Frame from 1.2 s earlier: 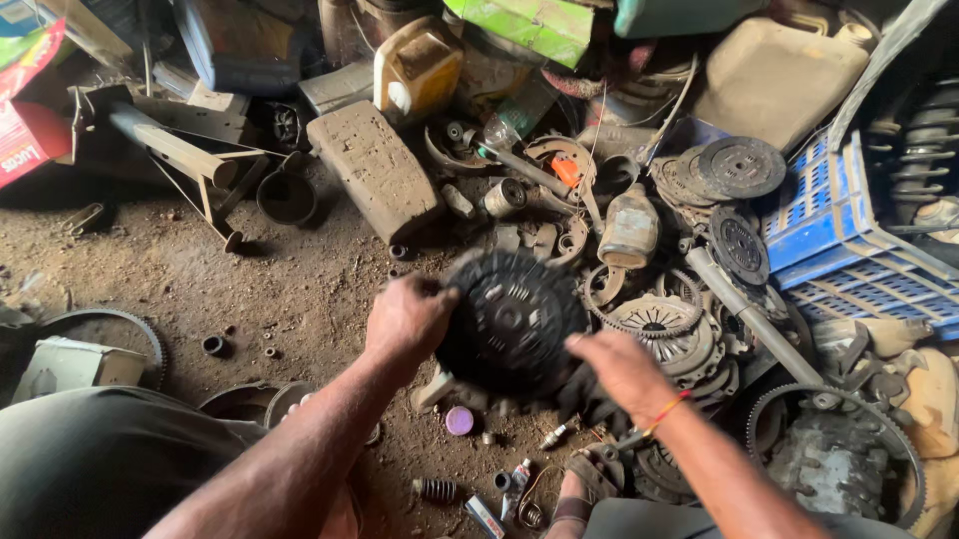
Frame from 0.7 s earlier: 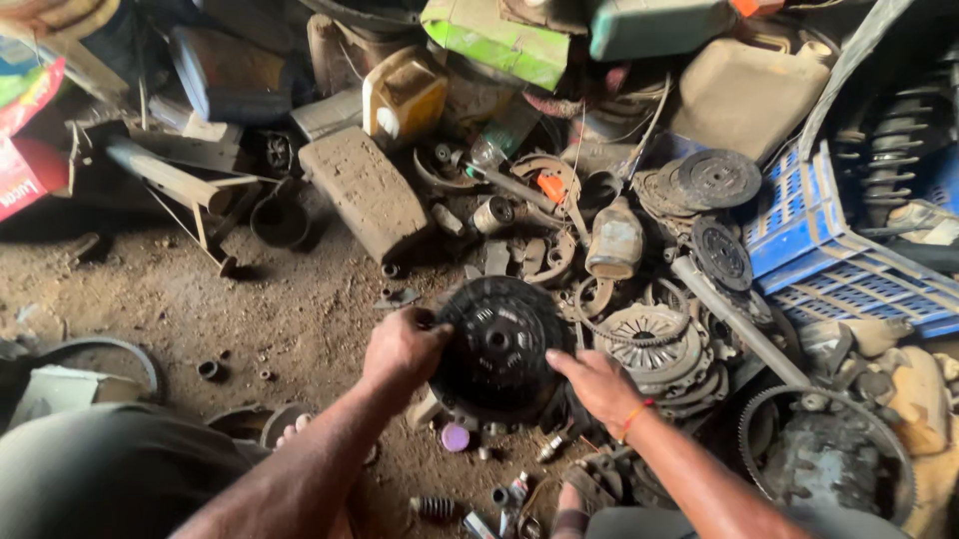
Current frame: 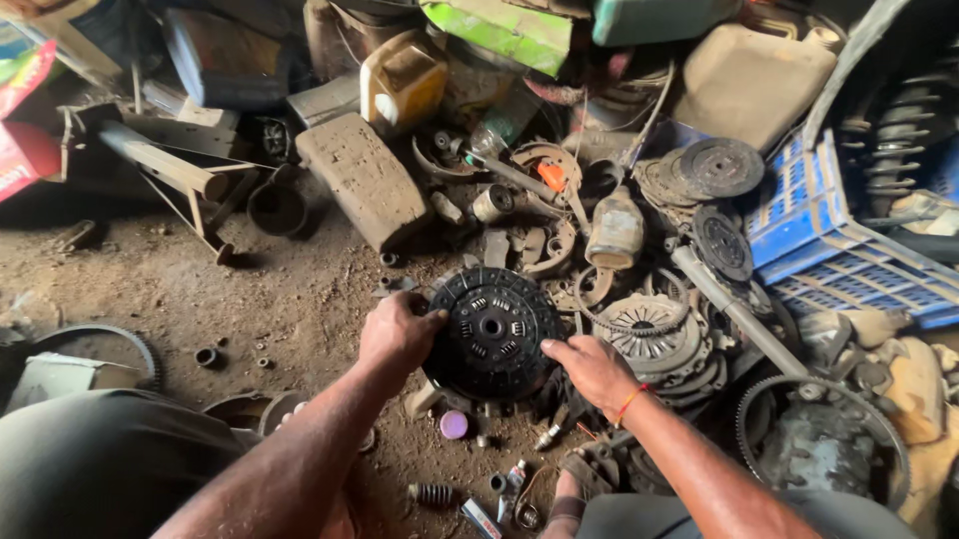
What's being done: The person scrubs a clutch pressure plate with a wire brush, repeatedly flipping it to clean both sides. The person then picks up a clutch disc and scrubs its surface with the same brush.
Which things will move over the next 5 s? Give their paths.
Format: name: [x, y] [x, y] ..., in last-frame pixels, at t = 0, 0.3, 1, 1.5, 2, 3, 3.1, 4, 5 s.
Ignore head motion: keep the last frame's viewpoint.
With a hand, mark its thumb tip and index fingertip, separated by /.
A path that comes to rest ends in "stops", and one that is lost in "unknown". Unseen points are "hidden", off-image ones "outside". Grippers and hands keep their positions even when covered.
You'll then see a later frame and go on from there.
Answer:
black clutch disc: [491, 329] [489, 330] [491, 332] [497, 329] [494, 330] [468, 342] [486, 326] [478, 354] [498, 347]
dirty grey rag: hidden hidden hidden hidden [607, 304] [472, 247] [499, 253] [474, 295] [555, 351]
left hand: [444, 315]/[426, 312] [441, 314]/[423, 307] [444, 318]/[426, 328] [457, 340]/[438, 343] [460, 337]/[432, 331] [462, 340]/[416, 308] [461, 340]/[413, 311] [437, 326]/[426, 321] [443, 330]/[425, 332]
right hand: [546, 344]/[568, 371] [545, 343]/[570, 371] [543, 341]/[560, 359] [547, 339]/[559, 332] [589, 277]/[589, 281] [473, 291]/[454, 282] [514, 296]/[493, 278] [496, 320]/[477, 304] [585, 375]/[559, 372]

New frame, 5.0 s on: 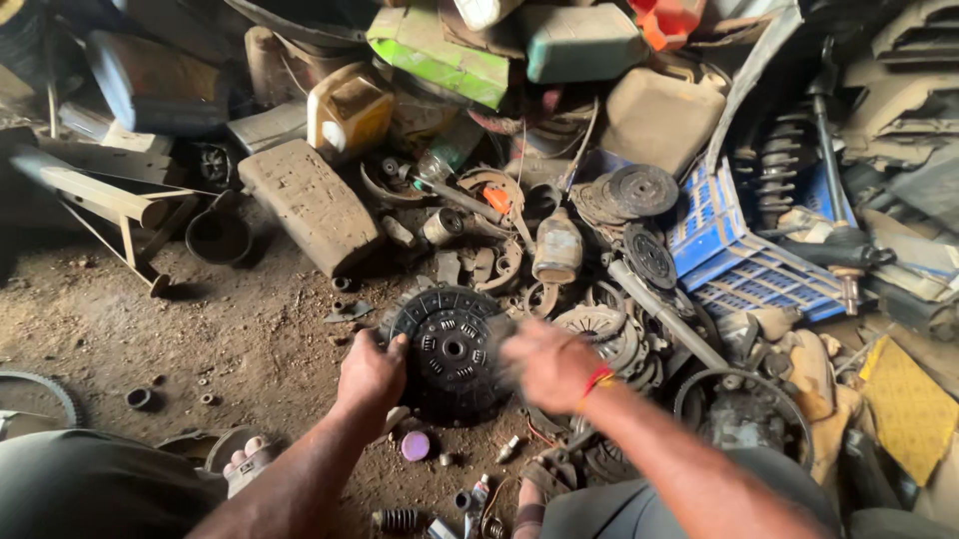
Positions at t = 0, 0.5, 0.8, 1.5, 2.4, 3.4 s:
dirty grey rag: [506, 347] [376, 313] [460, 282] [473, 351] [546, 360] [546, 329]
left hand: [400, 339]/[381, 343] [413, 355]/[373, 343] [414, 350]/[381, 356] [406, 330]/[384, 347] [397, 329]/[370, 343] [440, 331]/[422, 343]
right hand: [535, 365]/[511, 366] [406, 323]/[375, 321] [494, 284]/[461, 289] [489, 352]/[482, 326] [567, 362]/[557, 349] [571, 334]/[554, 319]

